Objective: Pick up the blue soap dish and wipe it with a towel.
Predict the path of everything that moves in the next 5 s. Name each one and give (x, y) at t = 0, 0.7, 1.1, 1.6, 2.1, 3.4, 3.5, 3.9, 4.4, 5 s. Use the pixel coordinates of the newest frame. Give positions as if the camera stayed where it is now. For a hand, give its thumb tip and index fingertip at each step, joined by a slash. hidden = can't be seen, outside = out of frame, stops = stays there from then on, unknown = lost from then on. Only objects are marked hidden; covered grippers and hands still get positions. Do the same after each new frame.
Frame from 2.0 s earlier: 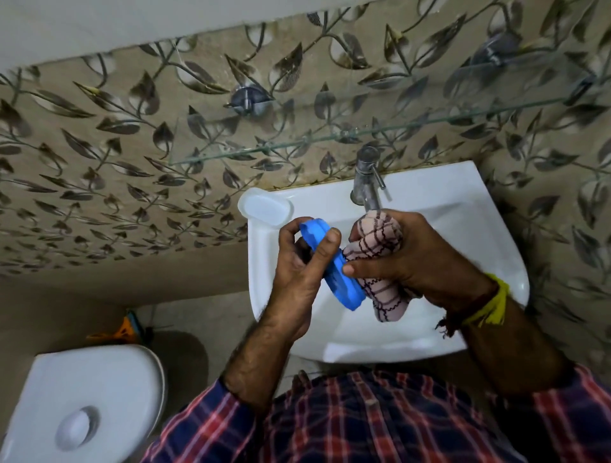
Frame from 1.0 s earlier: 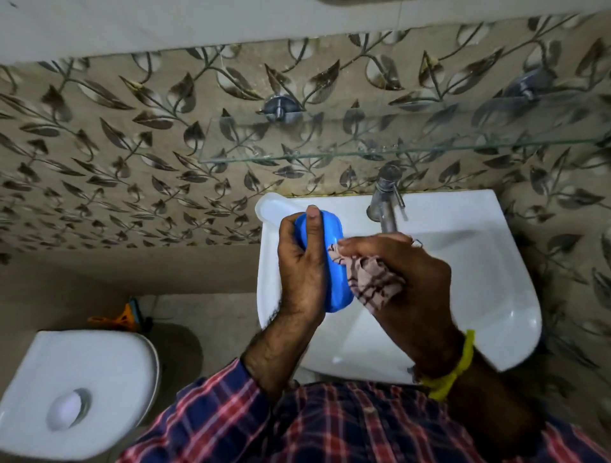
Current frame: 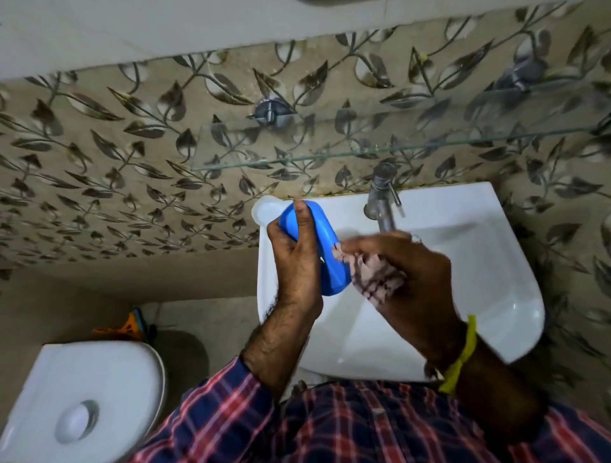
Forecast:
blue soap dish: (319, 248) (304, 212) (316, 209) (312, 207) (316, 211) (328, 243) (334, 252) (335, 254) (329, 277) (333, 298)
pink checked towel: (372, 274) (380, 259) (385, 260) (356, 262) (371, 249) (397, 275) (400, 258) (396, 231) (398, 266) (420, 280)
left hand: (300, 199)/(303, 214) (286, 172)/(298, 186) (319, 203)/(326, 187) (318, 192)/(345, 195) (324, 200)/(344, 198) (346, 238)/(345, 226) (356, 247)/(351, 230) (353, 251)/(352, 233) (352, 278)/(347, 255) (353, 282)/(351, 266)
right hand: (349, 259)/(347, 245) (362, 232)/(364, 216) (373, 231)/(370, 215) (354, 246)/(350, 221) (362, 233)/(362, 210) (377, 271)/(369, 244) (379, 248)/(375, 227) (371, 226)/(371, 205) (372, 257)/(371, 243) (384, 278)/(383, 255)

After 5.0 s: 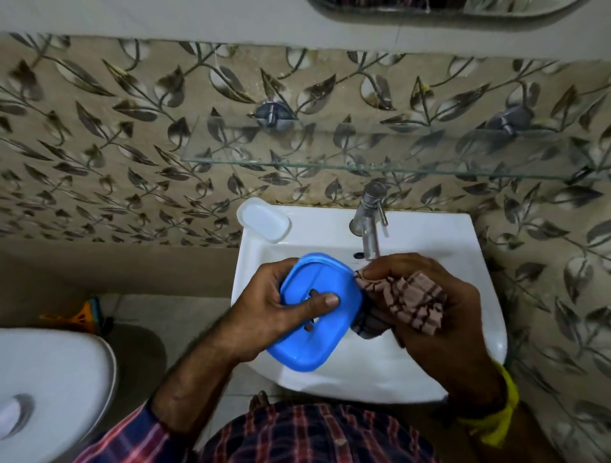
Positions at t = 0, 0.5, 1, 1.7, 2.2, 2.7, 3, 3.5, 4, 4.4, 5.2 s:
blue soap dish: (315, 311) (298, 284) (313, 289) (295, 233) (305, 247) (302, 272) (288, 236) (325, 282) (320, 286) (318, 285) (312, 261)
pink checked towel: (403, 303) (394, 289) (391, 264) (372, 283) (390, 237) (363, 290) (330, 303) (382, 269) (327, 269) (326, 286) (321, 295)
left hand: (337, 297)/(338, 280) (319, 277)/(318, 259) (336, 288)/(321, 268) (306, 232)/(288, 216) (318, 251)/(301, 228) (319, 277)/(294, 234) (298, 232)/(316, 249) (297, 251)/(345, 252) (291, 250)/(338, 246) (287, 251)/(336, 248) (286, 234)/(339, 247)
right hand: (368, 296)/(370, 273) (365, 282)/(363, 266) (358, 270)/(357, 248) (360, 267)/(370, 243) (363, 226)/(361, 218) (333, 287)/(337, 261) (319, 302)/(302, 267) (365, 263)/(369, 260) (337, 282)/(318, 245) (336, 299)/(314, 261) (330, 303)/(306, 274)

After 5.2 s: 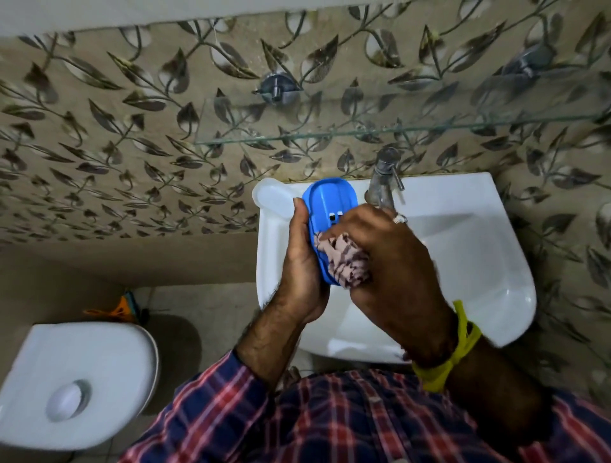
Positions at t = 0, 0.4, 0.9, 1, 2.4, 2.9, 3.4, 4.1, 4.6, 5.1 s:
blue soap dish: (331, 229) (331, 235) (324, 217) (321, 211) (333, 224) (345, 235) (339, 239) (334, 242) (335, 246) (335, 232)
pink checked towel: (344, 258) (349, 246) (358, 263) (356, 260) (364, 221) (365, 205) (354, 205) (366, 215) (371, 234) (374, 236)
left hand: (303, 205)/(357, 213) (303, 204)/(356, 211) (290, 188)/(346, 204) (286, 183)/(345, 198) (306, 194)/(362, 201) (326, 191)/(366, 187) (324, 193)/(356, 188) (314, 212)/(339, 207) (326, 214)/(339, 208) (326, 192)/(334, 187)
right hand: (354, 264)/(328, 239) (351, 254)/(336, 234) (366, 274)/(342, 252) (360, 270)/(336, 249) (366, 226)/(360, 214) (366, 209)/(364, 203) (360, 216)/(348, 194) (353, 208)/(359, 203) (352, 216)/(362, 216) (352, 215)/(361, 212)

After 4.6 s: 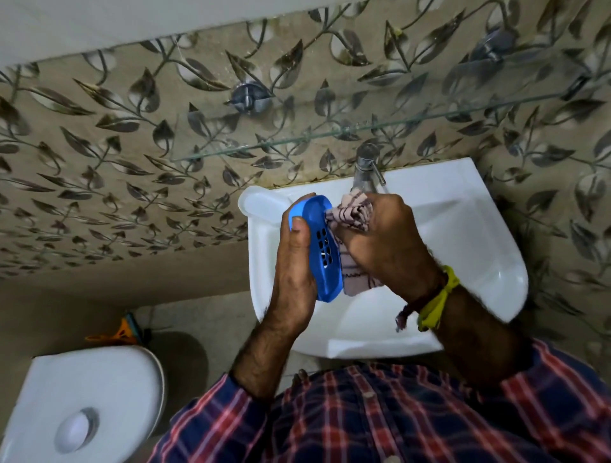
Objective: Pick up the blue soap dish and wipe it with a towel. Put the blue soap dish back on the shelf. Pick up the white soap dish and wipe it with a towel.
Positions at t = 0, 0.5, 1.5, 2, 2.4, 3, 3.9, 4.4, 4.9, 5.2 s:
blue soap dish: (319, 248) (316, 234) (318, 216) (319, 210) (326, 159) (320, 76) (311, 105) stops
pink checked towel: (353, 232) (356, 234) (360, 280) (376, 268) (376, 237) (407, 235) (391, 252) (383, 272) (385, 255) (368, 253)
white soap dish: (264, 204) (264, 204) (264, 204) (264, 204) (264, 204) (264, 204) (264, 204) (268, 204) (289, 224) (332, 247)
left hand: (304, 218)/(320, 210) (301, 197)/(312, 190) (309, 195)/(316, 181) (304, 186)/(315, 182) (339, 157)/(312, 138) (352, 110)/(314, 44) (254, 172)/(237, 168) (267, 208)/(252, 214) (274, 232)/(261, 217) (340, 245)/(330, 238)
right hand: (333, 217)/(342, 215) (333, 215)/(340, 212) (330, 264)/(319, 256) (347, 252)/(352, 250) (349, 214)/(342, 208) (392, 211)/(376, 209) (380, 230)/(369, 229) (368, 251)/(357, 250) (377, 231)/(373, 227) (348, 236)/(350, 229)

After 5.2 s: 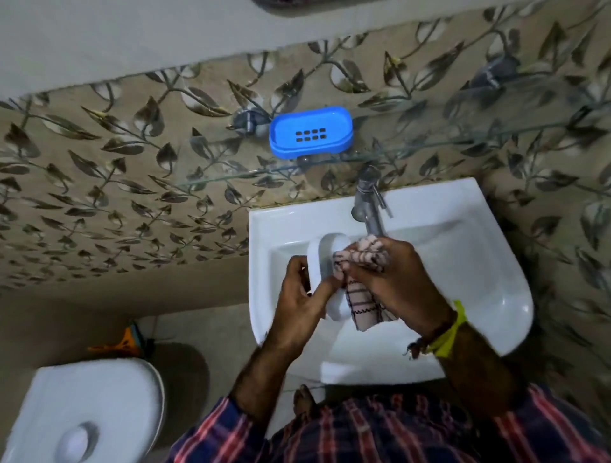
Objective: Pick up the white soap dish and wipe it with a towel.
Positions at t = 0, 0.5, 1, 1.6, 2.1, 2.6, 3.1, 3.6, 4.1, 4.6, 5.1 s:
pink checked towel: (365, 282) (365, 277) (368, 295) (372, 293) (375, 293) (372, 308) (364, 325) (374, 299) (363, 306) (362, 301) (363, 311)
white soap dish: (329, 273) (343, 281) (343, 274) (346, 279) (346, 275) (347, 279) (340, 277) (345, 281) (336, 280) stops
left hand: (336, 273)/(328, 263) (336, 254)/(359, 247) (332, 242)/(369, 241) (338, 246)/(364, 240) (337, 241)/(378, 249) (337, 242)/(378, 263) (335, 242)/(361, 274) (350, 258)/(362, 247) (329, 240)/(366, 250) (333, 241)/(368, 251) (337, 243)/(366, 256)
right hand: (345, 264)/(347, 256) (343, 256)/(343, 242) (342, 279)/(337, 271) (346, 274)/(338, 263) (348, 274)/(344, 265) (342, 294)/(347, 292) (332, 329)/(342, 325) (341, 269)/(337, 261) (333, 294)/(324, 263) (337, 287)/(332, 267) (334, 308)/(327, 285)

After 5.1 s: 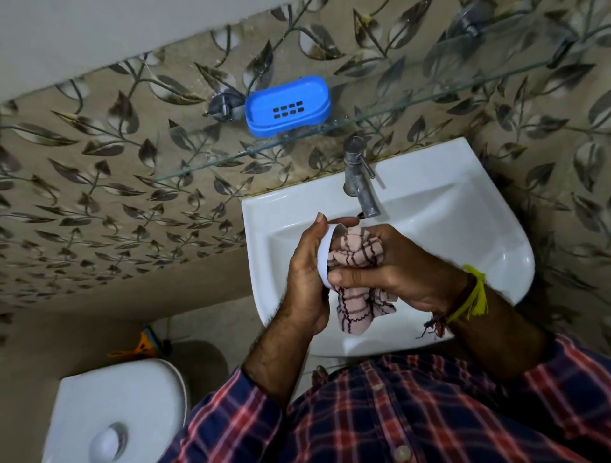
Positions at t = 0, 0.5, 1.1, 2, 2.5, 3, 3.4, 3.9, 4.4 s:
pink checked towel: (360, 280) (370, 264) (366, 265) (361, 293) (356, 288) (349, 281) (349, 286) (359, 267) (357, 273)
white soap dish: (330, 256) (342, 254) (339, 261) (332, 256) (323, 253) (324, 262) (324, 258) (325, 243) (324, 248)
left hand: (328, 217)/(359, 227) (328, 212)/(344, 199) (321, 211)/(350, 204) (305, 202)/(337, 193) (320, 240)/(338, 220) (293, 224)/(343, 219) (283, 212)/(346, 221) (319, 234)/(327, 208) (294, 207)/(344, 220)
right hand: (331, 280)/(323, 259) (341, 241)/(342, 232) (337, 253)/(335, 242) (324, 269)/(337, 280) (323, 253)/(328, 260) (325, 279)/(327, 275) (324, 280)/(322, 268) (328, 235)/(331, 233) (331, 268)/(322, 250)

